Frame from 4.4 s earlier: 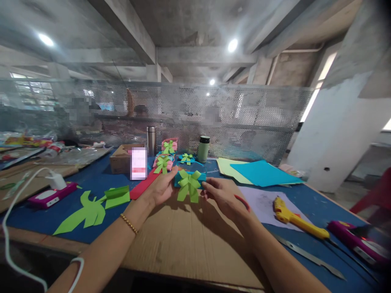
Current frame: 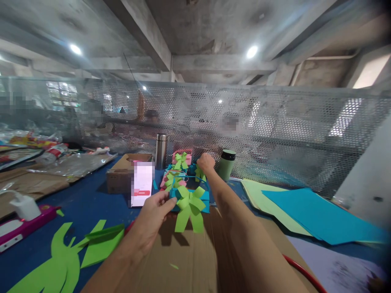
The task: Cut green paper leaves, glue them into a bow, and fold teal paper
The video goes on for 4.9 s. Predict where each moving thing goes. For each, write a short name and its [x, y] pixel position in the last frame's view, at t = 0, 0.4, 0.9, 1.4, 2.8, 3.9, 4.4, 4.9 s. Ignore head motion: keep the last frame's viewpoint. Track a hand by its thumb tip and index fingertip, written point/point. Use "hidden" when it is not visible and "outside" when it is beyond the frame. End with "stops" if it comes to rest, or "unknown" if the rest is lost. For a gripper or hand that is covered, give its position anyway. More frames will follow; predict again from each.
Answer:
teal paper box with green bow: [191, 203] [191, 203] [193, 204] [192, 204] hidden hidden hidden [201, 175]

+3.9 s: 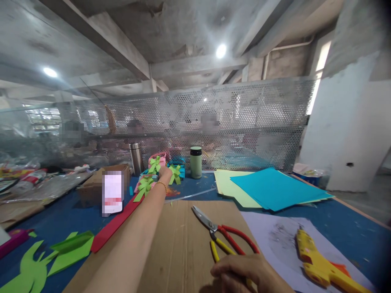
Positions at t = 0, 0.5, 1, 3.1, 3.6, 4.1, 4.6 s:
teal paper sheet: [278, 188] [278, 188] [278, 188] hidden hidden [262, 186] [175, 220]

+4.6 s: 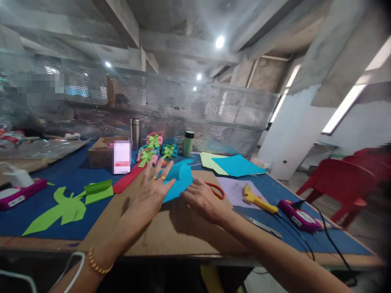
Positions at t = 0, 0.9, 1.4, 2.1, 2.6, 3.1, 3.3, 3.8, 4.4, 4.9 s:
teal paper sheet: [176, 179] [167, 197] [174, 203] [187, 207] [183, 206] [182, 206] [180, 206] [173, 200] [185, 197] [188, 199]
red and yellow handled scissors: [213, 189] [200, 179] [203, 175] [207, 177] stops
flat metal knife: [265, 227] [265, 227] [265, 227] [265, 227] [254, 222] [205, 188] [198, 180] [201, 182] stops
left hand: [169, 188]/[178, 180] [158, 225]/[167, 220] [157, 231]/[168, 225] [156, 240]/[166, 235] [145, 236]/[157, 232] [146, 232]/[158, 233] [144, 232]/[158, 233] [149, 225]/[156, 224] [159, 205]/[161, 208] [179, 209]/[174, 215]
right hand: [185, 196]/[188, 200] [204, 185]/[207, 183] [207, 183]/[210, 180] [206, 244]/[205, 239] [260, 221]/[260, 229] [213, 192]/[213, 194] [204, 184]/[205, 187] [202, 238]/[194, 218] [206, 213]/[208, 225] [212, 231]/[208, 217]

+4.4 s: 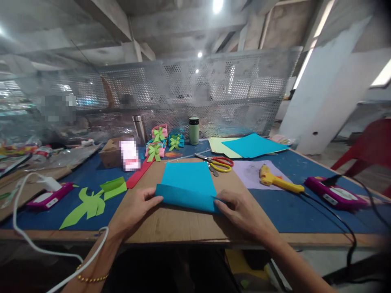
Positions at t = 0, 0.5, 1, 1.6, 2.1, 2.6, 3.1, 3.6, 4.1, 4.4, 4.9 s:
left hand: [166, 196]/[170, 198] [187, 198]/[184, 204] [185, 177]/[180, 179] [180, 173]/[178, 176] [180, 173]/[177, 176] [179, 173]/[176, 176] [180, 173]/[178, 175] [180, 173]/[178, 175] [180, 173]/[179, 172] [180, 173]/[181, 172] [181, 173]/[182, 171]
right hand: [216, 199]/[220, 212] [223, 217]/[218, 203] [221, 205]/[221, 199] [221, 203]/[216, 190] [222, 203]/[219, 195] [223, 204]/[220, 196] [223, 204]/[219, 195] [223, 202]/[218, 192] [223, 203]/[218, 192] [223, 203]/[218, 192] [223, 204]/[219, 195]

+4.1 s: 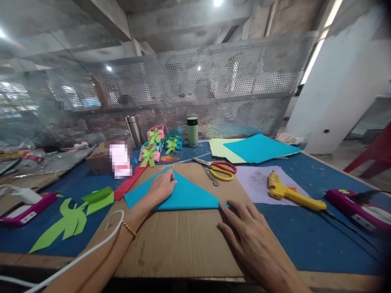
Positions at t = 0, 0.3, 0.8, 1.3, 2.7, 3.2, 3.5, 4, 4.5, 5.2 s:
teal paper sheet: [179, 192] [179, 192] [179, 193] [179, 192] [183, 187] [182, 188] [176, 163] [181, 163] [185, 162] [158, 162]
left hand: [174, 181]/[173, 180] [175, 181]/[175, 179] [175, 181]/[177, 178] [175, 181]/[177, 178] [177, 181]/[175, 171] [177, 181]/[172, 166] [151, 154]/[146, 147] [160, 157]/[160, 149] [156, 156]/[156, 155] [119, 162]/[126, 161]
right hand: [222, 222]/[217, 207] [222, 222]/[217, 207] [221, 224]/[218, 211] [223, 225]/[220, 213] [180, 176]/[183, 174] [177, 171]/[180, 170] [182, 154]/[193, 156] [196, 153]/[204, 155] [200, 152]/[209, 153] [191, 151]/[194, 151]

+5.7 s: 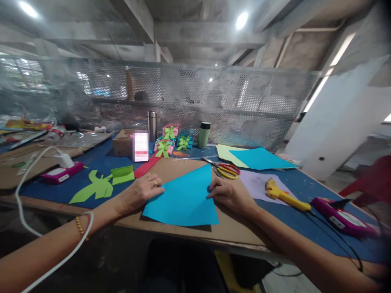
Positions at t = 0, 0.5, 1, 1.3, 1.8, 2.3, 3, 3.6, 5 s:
teal paper sheet: [185, 199] [188, 200] [188, 186] stops
left hand: [160, 191]/[165, 193] [154, 194]/[164, 197] [161, 185]/[153, 194] [162, 182]/[154, 191] [161, 183]/[157, 184] [162, 183]/[159, 184] [161, 183]/[156, 184] [161, 181]/[156, 183] [164, 185]/[165, 187]
right hand: [210, 196]/[207, 201] [212, 207]/[214, 211] [206, 196]/[217, 204] [205, 193]/[219, 202] [206, 191]/[217, 199] [206, 190]/[216, 196] [204, 192]/[213, 198] stops

